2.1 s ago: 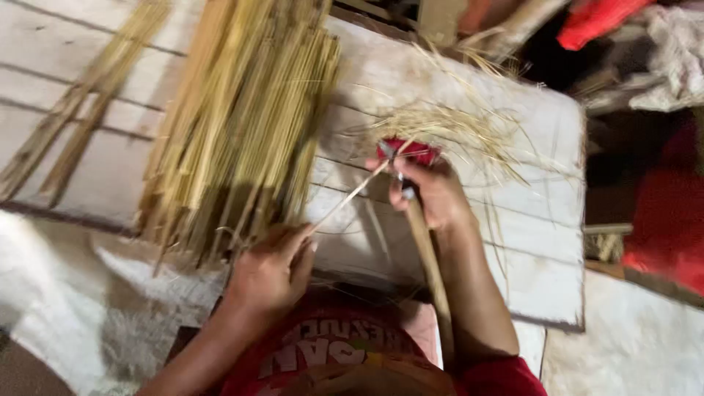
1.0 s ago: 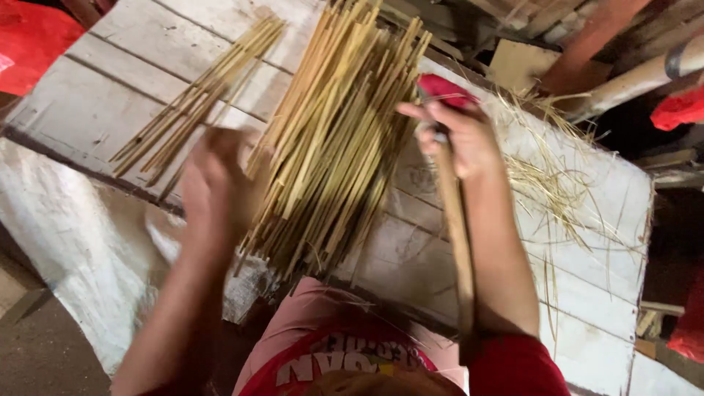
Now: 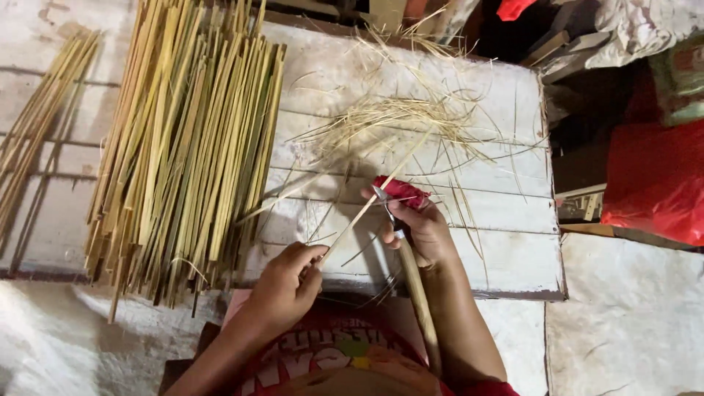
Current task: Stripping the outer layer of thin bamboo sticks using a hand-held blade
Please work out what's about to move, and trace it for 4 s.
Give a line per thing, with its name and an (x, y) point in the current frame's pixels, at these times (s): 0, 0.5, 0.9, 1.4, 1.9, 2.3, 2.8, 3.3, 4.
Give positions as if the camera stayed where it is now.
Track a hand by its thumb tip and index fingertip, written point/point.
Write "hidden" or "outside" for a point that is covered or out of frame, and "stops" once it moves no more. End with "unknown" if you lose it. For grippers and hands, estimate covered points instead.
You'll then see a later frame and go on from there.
long wooden-handled knife: (414, 277) (419, 281) (430, 281) (410, 297) (481, 243) (415, 289) (385, 308) (494, 238) (384, 298)
thin bamboo stick: (368, 204) (369, 208) (378, 214) (381, 205) (379, 217) (371, 217) (379, 216) (384, 219) (370, 207)
thin bamboo stick: (303, 185) (316, 169) hidden hidden hidden hidden hidden hidden hidden
left hand: (319, 270)/(327, 249) (281, 204)/(276, 192) (232, 203)/(230, 199) (337, 246)/(340, 239) (317, 272)/(322, 263) (323, 263)/(327, 253) (326, 267)/(334, 257) (325, 274)/(331, 267) (323, 250)/(329, 243)
right hand: (390, 202)/(376, 186) (395, 207)/(386, 195) (410, 209)/(405, 203) (374, 220)/(367, 215) (472, 151)/(450, 141) (376, 226)/(359, 220) (344, 257)/(332, 259) (497, 151)/(500, 157) (344, 244)/(338, 240)

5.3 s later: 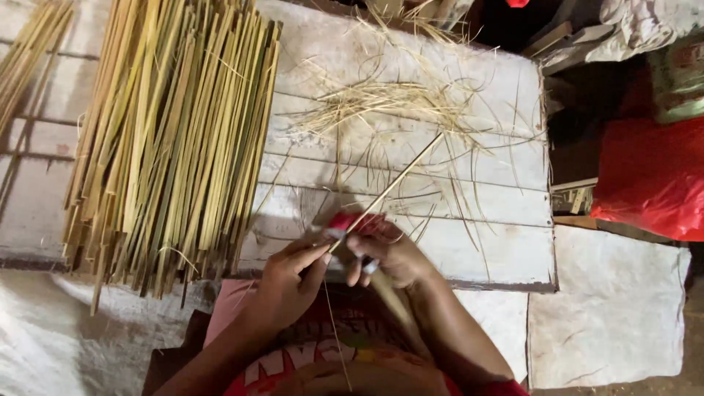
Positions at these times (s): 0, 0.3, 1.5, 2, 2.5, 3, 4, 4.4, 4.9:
long wooden-handled knife: (387, 293) (483, 225) (407, 285) (386, 288) (427, 274) (402, 292) (408, 283) (424, 259) (428, 260)
thin bamboo stick: (376, 202) (368, 217) (365, 211) (368, 205) (373, 207) (374, 210) (355, 225) stops
left hand: (324, 258)/(335, 238) (318, 270)/(327, 254) (320, 261)/(329, 257) (317, 261)/(329, 242) (320, 263)/(327, 255) (320, 268)/(327, 256) (325, 256)/(329, 239) (321, 258)/(329, 246) (324, 256)/(329, 253)
right hand: (348, 242)/(334, 238) (479, 139)/(465, 132) (369, 222)/(349, 209) (353, 240)/(330, 223) (418, 175)/(392, 174) (369, 238)/(343, 203) (372, 222)/(362, 210) (400, 191)/(383, 175) (407, 188)/(392, 178)

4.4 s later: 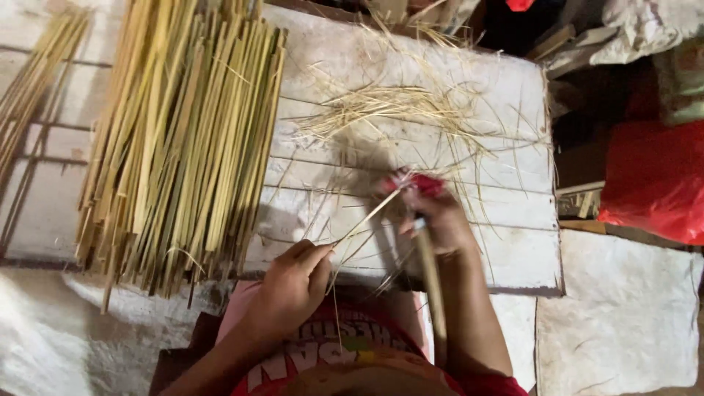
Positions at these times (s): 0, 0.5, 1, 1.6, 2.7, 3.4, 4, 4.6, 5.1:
long wooden-handled knife: (428, 262) (433, 263) (440, 262) (418, 280) (461, 270) (457, 274) (464, 263) (449, 275) (408, 287)
thin bamboo stick: (357, 225) (355, 228) (352, 237) (349, 236) (350, 112) (322, 101) (405, 196) (398, 213) (370, 211)
pile of bamboo shavings: (385, 107) (385, 107) (385, 107) (385, 107) (385, 107) (385, 57) stops
left hand: (327, 260)/(334, 249) (329, 258)/(334, 256) (328, 263)/(327, 276) (327, 260)/(331, 259) (353, 151)/(374, 145) (348, 102)/(346, 92) (371, 250)/(370, 219) (342, 263)/(351, 238) (337, 244)/(341, 240)
right hand: (404, 194)/(388, 179) (411, 192)/(396, 182) (424, 198)/(411, 174) (391, 219)/(374, 211) (463, 202)/(450, 177) (463, 204)/(440, 182) (474, 194)/(457, 176) (443, 203)/(432, 193) (368, 227)/(361, 213)

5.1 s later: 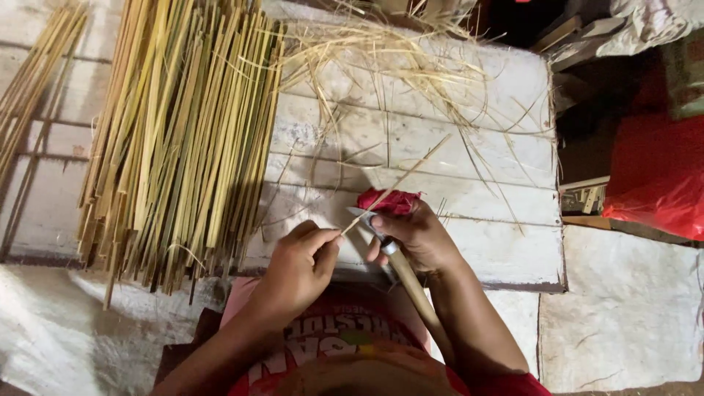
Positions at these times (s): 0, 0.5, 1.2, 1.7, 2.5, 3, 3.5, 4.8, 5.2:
long wooden-handled knife: (409, 282) (388, 292) (504, 240) (388, 283) (444, 247) (437, 252) (427, 255) (462, 232) (446, 248)
thin bamboo stick: (372, 206) (365, 215) (364, 213) (346, 211) (364, 218) (365, 214) (364, 215) stops
left hand: (338, 238)/(343, 235) (331, 250)/(336, 246) (314, 258)/(319, 254) (322, 240)/(323, 233) (320, 256)/(326, 255) (321, 254)/(333, 250) (323, 257)/(331, 254) (322, 262)/(341, 261) (328, 259)/(334, 254)
right hand: (370, 222)/(363, 208) (348, 240)/(338, 236) (514, 158)/(514, 146) (357, 227)/(348, 222) (418, 187)/(400, 171) (409, 193)/(386, 172) (390, 191)/(383, 187) (447, 163)/(436, 138) (425, 187)/(408, 167)

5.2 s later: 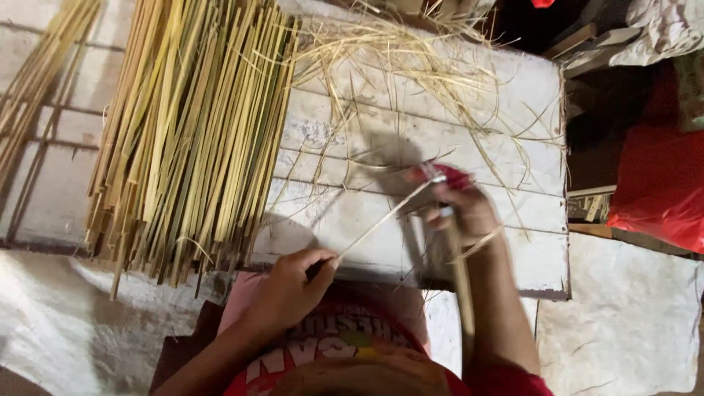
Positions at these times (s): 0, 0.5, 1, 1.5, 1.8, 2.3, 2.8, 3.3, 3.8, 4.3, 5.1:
long wooden-handled knife: (456, 255) (432, 281) (505, 232) (415, 283) (478, 248) (474, 248) (417, 274) (403, 286) (394, 294) (412, 282) (431, 277)
thin bamboo stick: (376, 223) (379, 218) (376, 214) (378, 214) (380, 208) (393, 215) (373, 212) (369, 216) (334, 245) (301, 269) (288, 270)
left hand: (338, 261)/(343, 256) (329, 261)/(336, 269) (315, 267)/(316, 268) (327, 259)/(332, 257) (317, 260)/(324, 255) (329, 261)/(333, 256) (325, 252)/(325, 250) (321, 253)/(324, 246) (332, 252)/(338, 246) (328, 252)/(332, 251) (323, 255)/(324, 251)
right hand: (438, 193)/(420, 172) (403, 223)/(388, 194) (512, 165)/(506, 137) (384, 227)/(371, 212) (466, 180)/(456, 147) (467, 175)/(451, 166) (386, 217)/(370, 199) (372, 232)/(349, 220) (359, 247)/(342, 227) (380, 222)/(367, 202) (402, 219)/(390, 187)

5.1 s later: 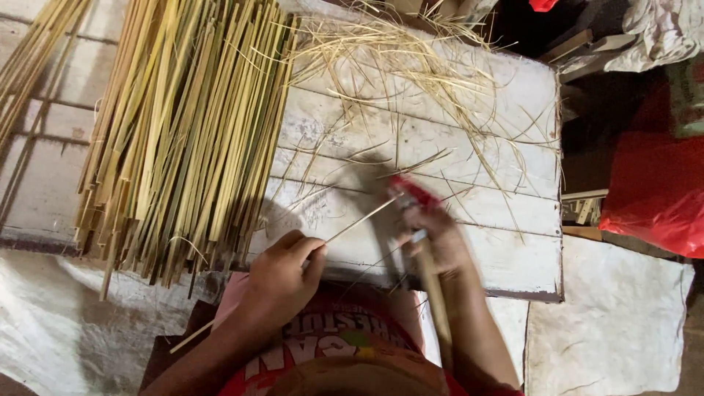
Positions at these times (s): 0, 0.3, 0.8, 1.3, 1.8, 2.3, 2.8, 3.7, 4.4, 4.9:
long wooden-handled knife: (430, 275) (417, 278) (446, 273) (427, 270) (388, 293) (459, 261) (477, 247) (381, 293) (411, 272) (403, 282)
thin bamboo stick: (286, 267) (294, 265) (329, 181) (355, 203) (335, 239) (398, 199) (405, 205) (384, 196) (300, 254) (314, 252)
left hand: (322, 252)/(323, 248) (327, 248)/(330, 247) (330, 186)/(335, 181) (353, 207)/(359, 202) (334, 241)/(337, 237) (322, 252)/(324, 252) (318, 265)/(324, 264) (322, 240)/(327, 238) (319, 247)/(325, 237) (325, 248)/(332, 243)
right hand: (402, 216)/(390, 183) (387, 219)/(375, 206) (445, 214)/(438, 187) (417, 203)/(405, 191) (351, 236)/(342, 234) (452, 187)/(440, 176) (463, 172)/(452, 164) (343, 241)/(329, 232) (377, 209)/(364, 200) (368, 230)/(345, 211)

